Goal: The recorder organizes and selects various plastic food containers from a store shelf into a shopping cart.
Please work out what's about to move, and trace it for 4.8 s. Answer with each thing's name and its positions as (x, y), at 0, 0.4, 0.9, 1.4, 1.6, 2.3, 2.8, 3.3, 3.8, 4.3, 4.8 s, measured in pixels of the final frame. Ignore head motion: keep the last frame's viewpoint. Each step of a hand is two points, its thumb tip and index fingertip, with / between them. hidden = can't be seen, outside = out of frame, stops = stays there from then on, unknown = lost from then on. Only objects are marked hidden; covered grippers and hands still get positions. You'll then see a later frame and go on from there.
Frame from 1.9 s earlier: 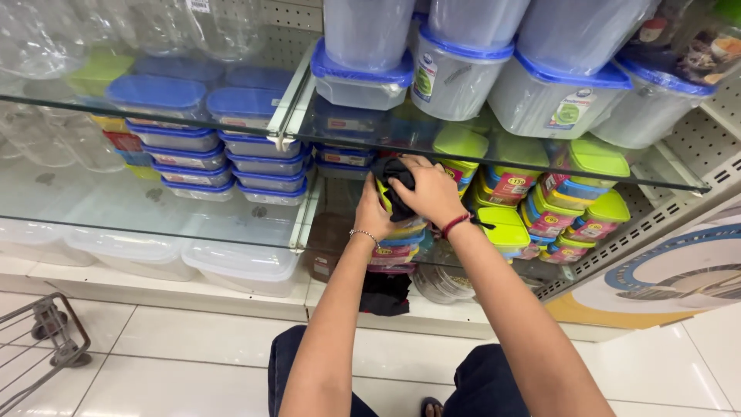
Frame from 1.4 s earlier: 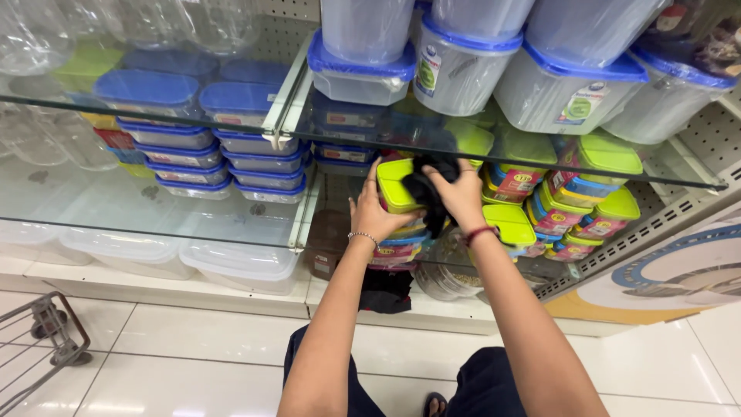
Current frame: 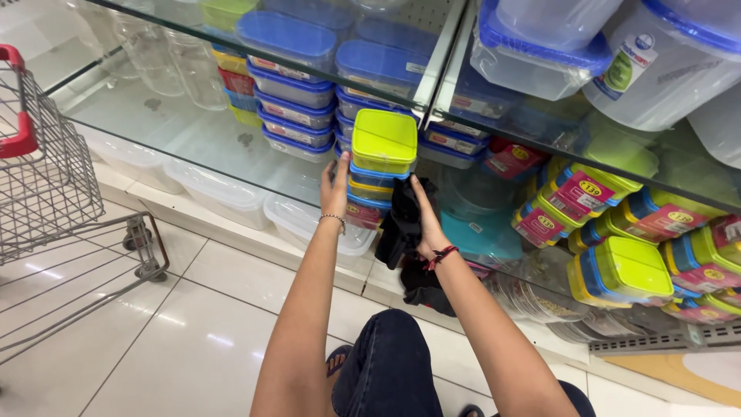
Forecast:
black cloth: (401, 224) (418, 233) (471, 235) (369, 236) (255, 228) (73, 180) (170, 225) (344, 276) (397, 288) (425, 285) (537, 230)
wire shopping cart with red handle: (46, 197) (46, 197) (46, 197) (46, 197) (46, 197) outside outside (122, 304) (157, 330) (151, 316) (158, 317)
left hand: (345, 157)/(335, 162) (348, 180)/(326, 178) (387, 217)/(362, 212) (327, 220)/(324, 207) (196, 211)/(186, 193) (2, 171)/outside (92, 208)/(52, 210) (279, 275)/(245, 283) (349, 290)/(321, 299) (356, 290)/(318, 287) (403, 149)/(365, 142)
right hand: (416, 179)/(397, 185) (429, 199)/(435, 198) (485, 218)/(510, 218) (371, 211)/(371, 220) (249, 207)/(255, 192) (83, 179)/(43, 142) (172, 221)/(142, 184) (336, 269)/(313, 232) (389, 276)/(381, 243) (427, 277)/(419, 238) (471, 185)/(491, 167)

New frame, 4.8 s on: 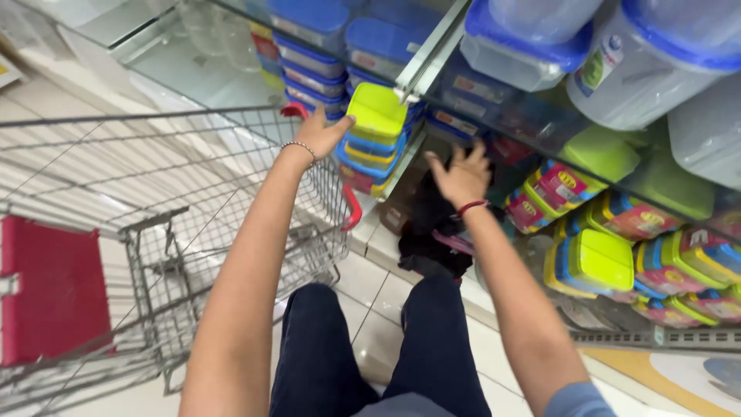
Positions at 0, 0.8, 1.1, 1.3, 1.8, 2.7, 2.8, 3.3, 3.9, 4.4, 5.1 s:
tall green-lidded container stack: (374, 137) (406, 163) (421, 185) (398, 189) (239, 155) (262, 235) stops
small green-lidded container pack: (593, 264) (593, 264) (593, 264) (593, 264) (593, 264) (593, 264) (593, 264) (593, 264) (558, 268) (438, 203) (145, 249)
left hand: (352, 121)/(327, 112) (395, 117)/(379, 151) (409, 148)/(390, 166) (381, 163)/(376, 167) (209, 133)/(229, 139) (264, 175)/(236, 148) (280, 159)/(265, 134) (541, 245)/(546, 228) (540, 263)/(519, 253) (419, 217)/(400, 182) (143, 234)/(118, 241)
right hand: (424, 161)/(452, 147) (442, 158)/(413, 161) (466, 182)/(429, 176) (455, 189)/(426, 170) (304, 142)/(298, 128) (299, 161)/(297, 147) (323, 157)/(318, 145) (611, 262)/(615, 252) (584, 286)/(577, 282) (447, 232)/(472, 200) (168, 238)/(186, 234)

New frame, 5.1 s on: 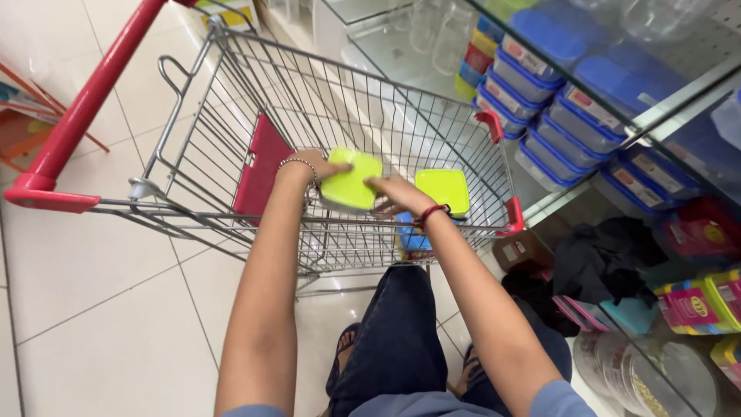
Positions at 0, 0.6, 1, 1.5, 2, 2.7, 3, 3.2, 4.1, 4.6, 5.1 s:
small green-lidded container pack: (351, 180) (352, 225) (357, 227) (362, 233) stops
small green-lidded container pack: outside outside outside outside outside outside (670, 259) (597, 180) (361, 187) (361, 180) (361, 180)
left hand: (351, 168)/(323, 165) (332, 221)/(346, 204) (337, 224)/(342, 222) (410, 161)/(423, 148) (735, 321)/outside (734, 284)/(715, 277) (674, 262)/(642, 230) (594, 181)/(567, 145) (355, 204)/(352, 192) (373, 150)/(386, 135) (635, 239)/(656, 219)
right hand: (369, 179)/(373, 182) (375, 235)/(372, 206) (366, 237)/(360, 233) (466, 178)/(470, 164) outside outside (716, 295)/(719, 278) (617, 217)/(632, 193) (377, 206)/(372, 196) (412, 141)/(409, 116) (670, 268)/(701, 262)

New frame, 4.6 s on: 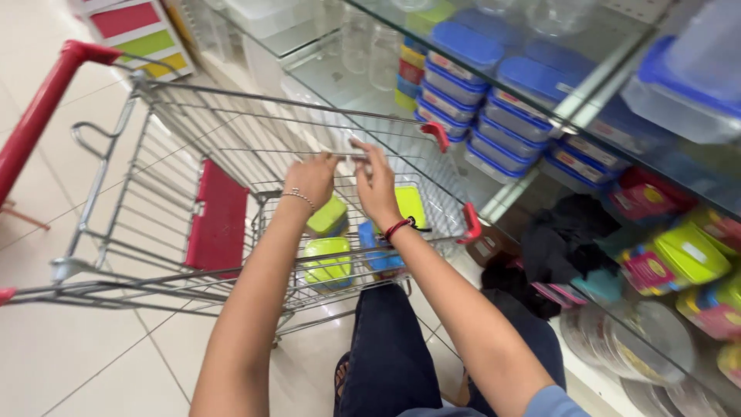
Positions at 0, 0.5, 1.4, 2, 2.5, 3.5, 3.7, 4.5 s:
green-lidded container pack with white sticker: (671, 259) (671, 259) (636, 251) (589, 215) (388, 124) (369, 184) (369, 191) (369, 191)
left hand: (328, 182)/(337, 165) (576, 223)/(588, 202) (622, 231)/(608, 232) (567, 195)/(562, 175) (373, 129)/(361, 106) (361, 203)/(367, 195) (355, 184)/(363, 174) (716, 281)/(737, 274)
right hand: (362, 170)/(354, 147) (612, 239)/(636, 230) (673, 272)/(659, 269) (591, 245)/(604, 233) (402, 152)/(413, 139) (375, 177)/(381, 185) (393, 163)/(391, 151) outside

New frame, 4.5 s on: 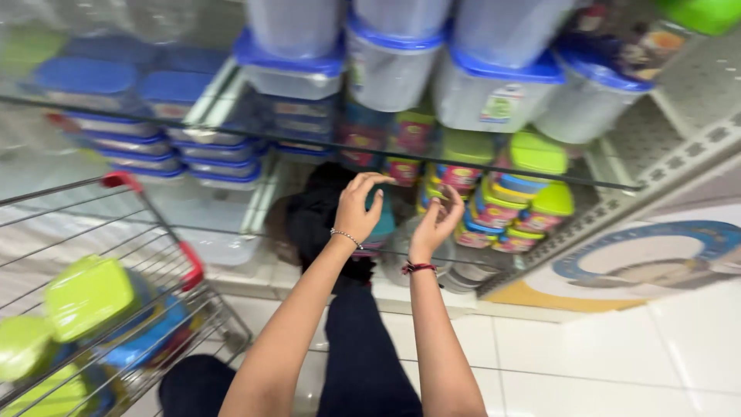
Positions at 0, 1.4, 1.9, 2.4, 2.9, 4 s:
small green-lidded container pack: (527, 166) (225, 182) (22, 312) (62, 319) outside outside
left hand: (380, 192)/(386, 180) (215, 167)/(207, 158) (19, 291)/outside (51, 319)/(40, 313) (172, 201)/(157, 174) (481, 205)/(468, 191)
right hand: (435, 197)/(447, 186) (268, 191)/(280, 162) (71, 293)/(68, 268) (51, 282)/(42, 273) (209, 197)/(206, 174) (516, 220)/(511, 217)

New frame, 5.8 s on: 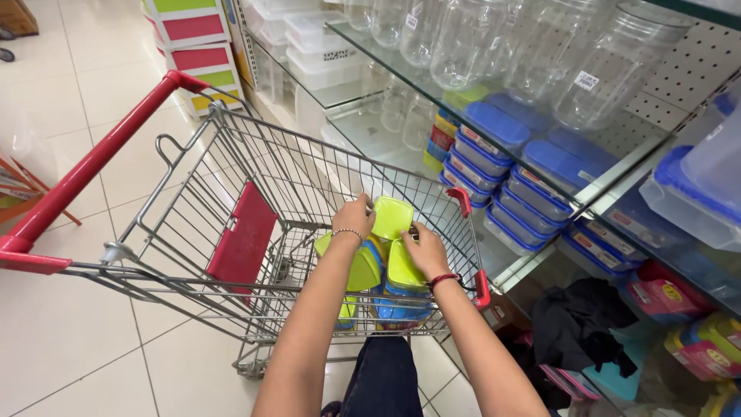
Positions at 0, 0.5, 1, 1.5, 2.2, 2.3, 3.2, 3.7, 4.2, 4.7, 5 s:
small green-lidded container pack: (391, 219) (388, 222) (383, 225) (372, 226) stops
small green-lidded container pack: outside outside outside outside outside outside outside (557, 264) (325, 200) (325, 222) (320, 209)
left hand: (374, 214)/(370, 207) (370, 224)/(365, 211) (370, 232)/(369, 218) (433, 220)/(446, 201) (704, 408)/(727, 399) outside outside (534, 264)/(512, 243) (313, 196)/(293, 187) (313, 244)/(302, 234) (320, 210)/(299, 179)
right hand: (403, 233)/(410, 224) (402, 237)/(410, 215) (402, 239)/(402, 230) (496, 241)/(536, 227) outside outside outside (574, 305)/(587, 278) (348, 226)/(350, 203) (341, 245)/(347, 221) (367, 224)/(366, 201)

